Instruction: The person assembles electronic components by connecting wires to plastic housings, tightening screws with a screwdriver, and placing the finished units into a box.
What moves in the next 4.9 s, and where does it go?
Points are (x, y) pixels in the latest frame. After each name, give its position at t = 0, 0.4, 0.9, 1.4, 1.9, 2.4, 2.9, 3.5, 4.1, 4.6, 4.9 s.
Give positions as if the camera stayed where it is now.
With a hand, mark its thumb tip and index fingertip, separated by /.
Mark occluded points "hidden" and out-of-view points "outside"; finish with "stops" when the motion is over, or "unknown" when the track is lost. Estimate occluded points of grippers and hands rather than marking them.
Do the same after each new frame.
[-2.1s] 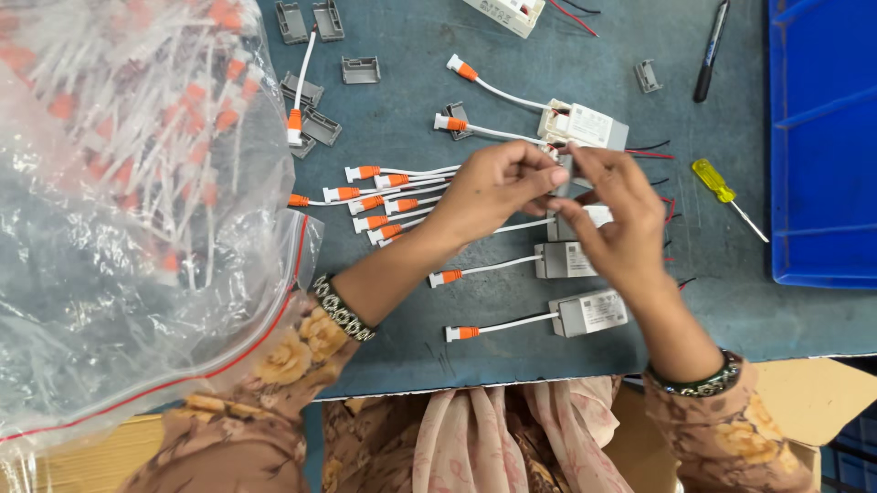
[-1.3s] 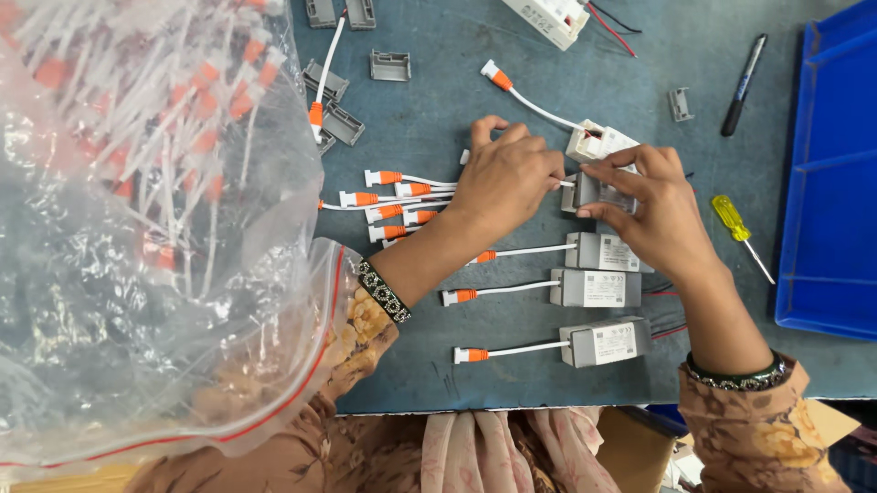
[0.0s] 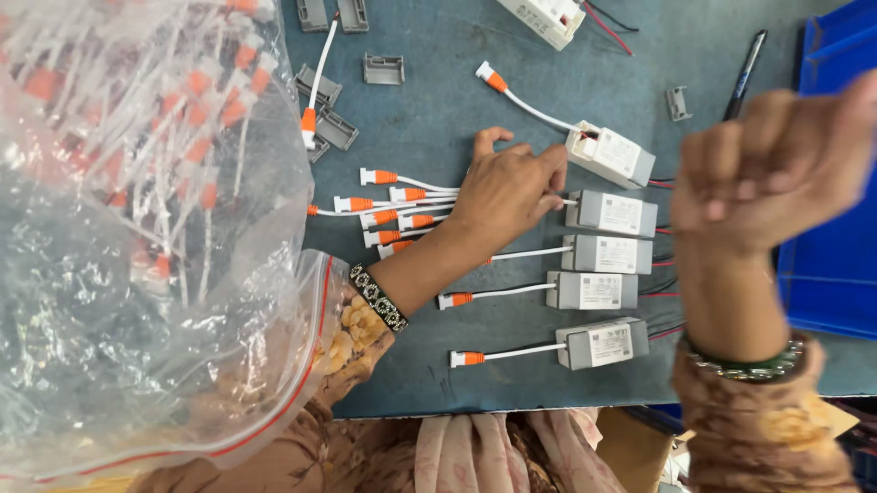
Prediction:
white and grey driver with orange-plug cable: (610, 155) (610, 155) (610, 155) (610, 155) (596, 169) (595, 168) (592, 166) (594, 167) (590, 172) (599, 170) (602, 173)
white and grey driver with orange-plug cable: (614, 214) (580, 215) (611, 230) stops
grey plastic end cap: hidden hidden hidden (615, 157) (585, 166) (580, 167) (575, 166) (578, 171) (573, 176) stops
left hand: (561, 203)/(554, 181) (561, 202)/(558, 183) (476, 115)/(468, 89) (558, 156)/(570, 110) (543, 175)/(538, 165) (543, 175)/(537, 168) (542, 178)/(535, 172) (541, 177)/(535, 171) (540, 181)/(535, 174) stops
right hand: (824, 54)/(735, 171) (648, 109)/(630, 184) (634, 146)/(605, 163) (598, 175)/(610, 125) (572, 192)/(573, 135) (576, 192)/(573, 144) (571, 190)/(573, 138) (734, 0)/(696, 99) (722, 49)/(679, 128) (742, 66)/(695, 152) (825, 255)/(753, 306)

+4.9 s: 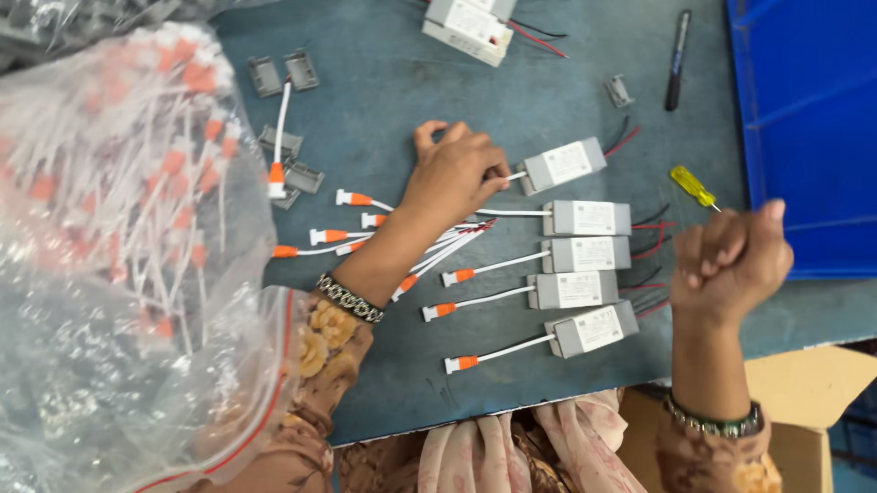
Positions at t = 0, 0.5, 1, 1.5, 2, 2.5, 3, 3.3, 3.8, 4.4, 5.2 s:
white and grey driver with orange-plug cable: (563, 164) (575, 189) (538, 189) (564, 179) (574, 233) (816, 356) (757, 465) hidden hidden hidden hidden
white and grey driver with orange-plug cable: (589, 218) (589, 218) (587, 236) (616, 198) (624, 211) (839, 409) hidden hidden hidden hidden hidden
white and grey driver with orange-plug cable: (588, 253) (588, 253) (580, 270) (622, 250) (664, 248) (869, 458) hidden hidden hidden hidden hidden
white and grey driver with orange-plug cable: (574, 289) (574, 289) (563, 305) (599, 286) (665, 296) outside hidden hidden hidden hidden hidden
white and grey driver with orange-plug cable: (593, 329) (593, 329) (583, 338) (590, 336) (674, 337) outside hidden hidden hidden hidden hidden
grey plastic end cap: (560, 218) (560, 218) (560, 241) (601, 215) (623, 240) hidden hidden hidden hidden hidden hidden
grey plastic end cap: (537, 173) (557, 203) (529, 216) (564, 196) (591, 252) hidden hidden hidden hidden hidden hidden
white driver with red and black leads: hidden hidden hidden hidden hidden hidden hidden hidden (505, 52) (495, 81) (572, 316)
white driver with red and black leads: hidden hidden hidden hidden hidden hidden hidden hidden hidden (529, 52) (643, 307)
white driver with red and black leads: hidden hidden hidden hidden hidden hidden hidden hidden hidden (523, 30) (633, 280)
left hand: (507, 185)/(499, 179) (533, 228)/(530, 196) (505, 343)/(547, 257) (536, 264)/(560, 235) (596, 386)/(610, 301) (543, 359)/(569, 317) (587, 416)/(614, 374) (591, 383)/(603, 345) (471, 100)/outside (484, 101)/(521, 14) (531, 343)/(567, 285)
right hand: (786, 208)/(729, 268) (645, 331)/(630, 360) (583, 380)/(599, 395) (559, 372)/(545, 313) (573, 268)/(554, 265) outside outside (838, 486)/(815, 477) (629, 349)/(629, 330) (624, 327)/(627, 325) (635, 363)/(627, 358)

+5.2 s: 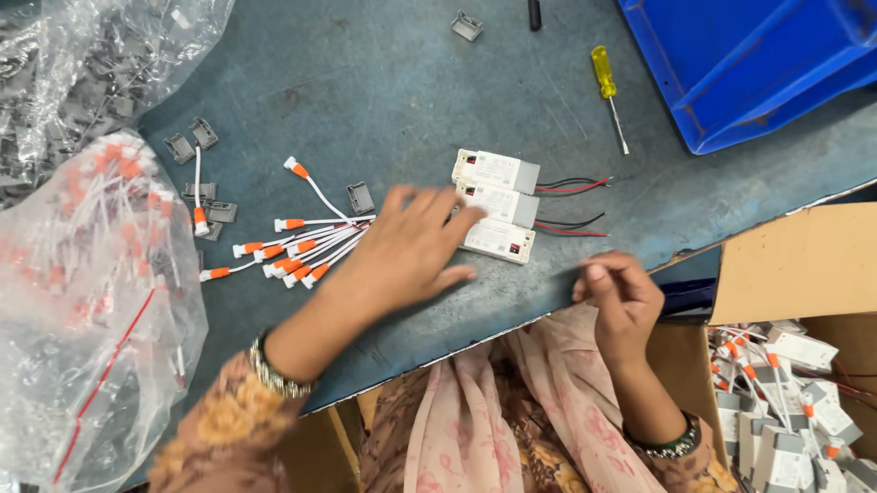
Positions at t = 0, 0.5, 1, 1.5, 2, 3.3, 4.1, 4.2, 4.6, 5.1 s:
grey plastic end cap: (360, 197) (360, 197) (360, 197) (360, 197) (360, 197) hidden (342, 160) (332, 155) (278, 125) (278, 125)
white driver with red and black leads: (493, 240) (480, 251) (526, 239) (484, 261) (493, 265) (451, 241) stops
white driver with red and black leads: (496, 204) (415, 207) stops
white driver with red and black leads: hidden hidden hidden (406, 134) (418, 115) (409, 158) stops
yellow-handled screwdriver: (610, 96) (610, 96) (610, 96) (610, 96) (610, 96) (610, 96) (609, 75) (613, 71) (625, 57) (607, 228)
white cable with orange plug: hidden hidden hidden hidden hidden hidden hidden hidden (354, 184) (405, 252)
bunch of white cables with orange plugs: (312, 246) (312, 246) (312, 246) (337, 265) (365, 234) (343, 249) (264, 205) stops
left hand: (468, 279)/(478, 211) (457, 273)/(459, 233) (497, 328)/(497, 280) (354, 359)/(359, 296) (428, 114)/(422, 75) (401, 256)/(417, 193) (374, 154)/(350, 142) (384, 136)/(357, 114) (368, 187)/(366, 167) (423, 244)/(430, 233)
right hand: (589, 266)/(582, 264) (526, 305)/(515, 286) (541, 261)/(574, 200) (509, 282)/(500, 238) (522, 258)/(514, 241) (531, 264)/(539, 221) (613, 85)/(623, 63) (609, 86)/(620, 70) (634, 80)/(633, 61) (555, 226)/(562, 224)

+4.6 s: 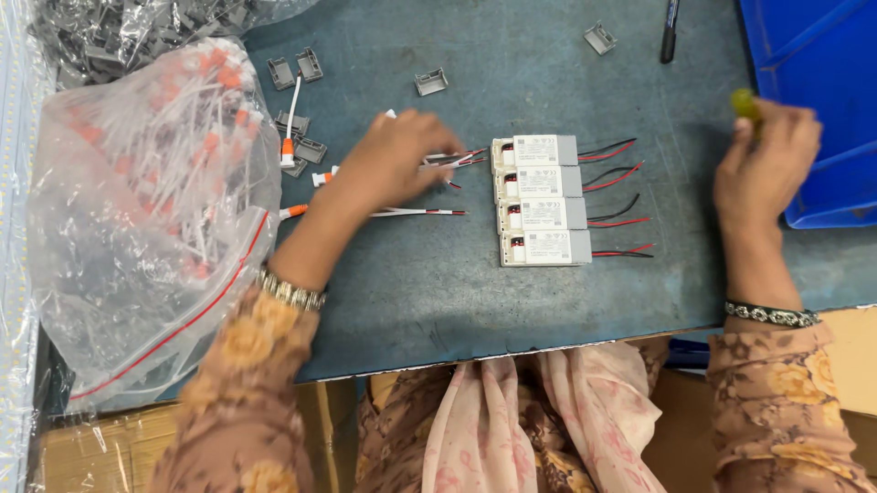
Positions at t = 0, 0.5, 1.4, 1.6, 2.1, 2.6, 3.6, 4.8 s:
yellow-handled screwdriver: (747, 110) (692, 285) (586, 301) (575, 303) (592, 316) (586, 316) (581, 307) (580, 281)
white cable with orange plug: (432, 162) (489, 257) (523, 294) (519, 291) (498, 292) (460, 299) (507, 310) (503, 314)
left hand: (445, 169)/(450, 148) (511, 255)/(520, 245) (525, 300)/(526, 291) (522, 292)/(521, 291) (514, 300)/(508, 300) (521, 322)/(518, 318) (524, 319)/(519, 314) (524, 327)/(523, 322)
right hand: (746, 135)/(754, 115) (636, 268)/(642, 267) (548, 302)/(551, 296) (543, 304)/(547, 303) (566, 324)/(570, 322) (553, 331)/(551, 319) (540, 324)/(546, 309) (558, 320)/(549, 307)

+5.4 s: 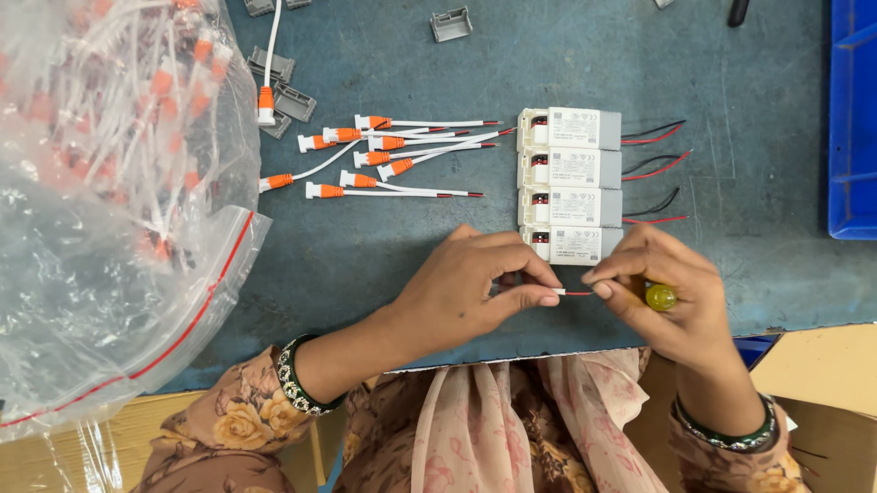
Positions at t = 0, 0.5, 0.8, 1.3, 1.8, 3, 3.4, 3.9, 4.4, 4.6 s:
yellow-handled screwdriver: (659, 297) (666, 288) (652, 308) (634, 307) (671, 313) (637, 315) (629, 320) (672, 316) (700, 258) (681, 244)
white cable with orange plug: (528, 285) (531, 302) (529, 296) (528, 296) (498, 269) (522, 276) (521, 273) (515, 260) (458, 258) (456, 256)
left hand: (553, 306)/(550, 294) (557, 329)/(557, 316) (555, 321)/(551, 311) (554, 320)/(551, 308) (553, 295)/(547, 277) (551, 287)/(545, 278) (550, 283)/(544, 274) (542, 271)/(535, 264) (523, 250)/(514, 246) (522, 251)/(511, 246)
right hand: (597, 283)/(595, 274) (598, 302)/(586, 285) (587, 313)/(585, 299) (580, 294)/(589, 289) (616, 283)/(627, 273) (569, 284)/(589, 271) (566, 279)/(588, 278) (630, 294)/(630, 276) (832, 237)/(709, 282) (789, 223)/(677, 269)

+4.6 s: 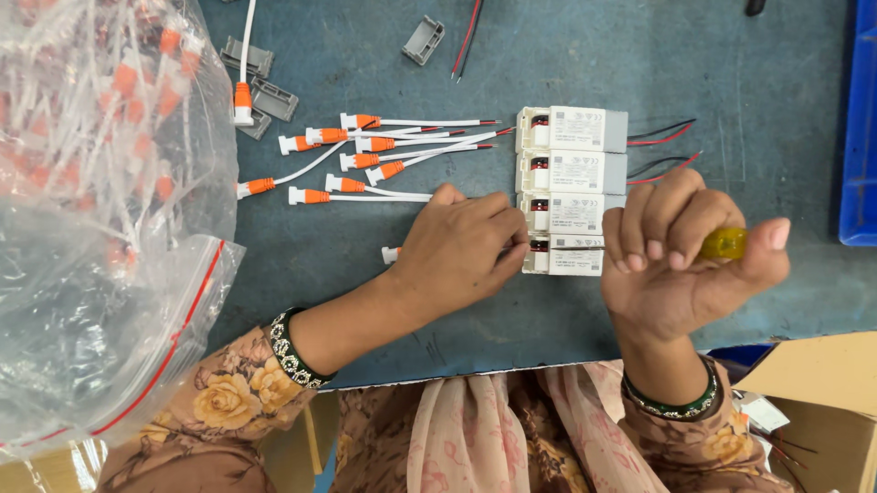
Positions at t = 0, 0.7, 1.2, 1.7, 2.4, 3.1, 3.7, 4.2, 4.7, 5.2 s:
yellow-handled screwdriver: (685, 245) (631, 268) (625, 282) (631, 280) (627, 279) (634, 282) (663, 239) (644, 254) stops
left hand: (523, 249)/(512, 243) (528, 247)/(520, 240) (529, 251)/(520, 243) (529, 253)/(521, 244) (531, 253)/(522, 244) (531, 255)/(524, 245) (534, 255)/(533, 244) (543, 258)/(535, 242) (540, 249)/(538, 235) (528, 248)/(524, 239)
right hand: (796, 226)/(681, 270) (716, 281)/(645, 269) (703, 303)/(637, 288) (709, 295)/(643, 284) (700, 290)/(635, 280) (709, 297)/(643, 284) (771, 231)/(676, 246) (737, 260)/(658, 256) stops

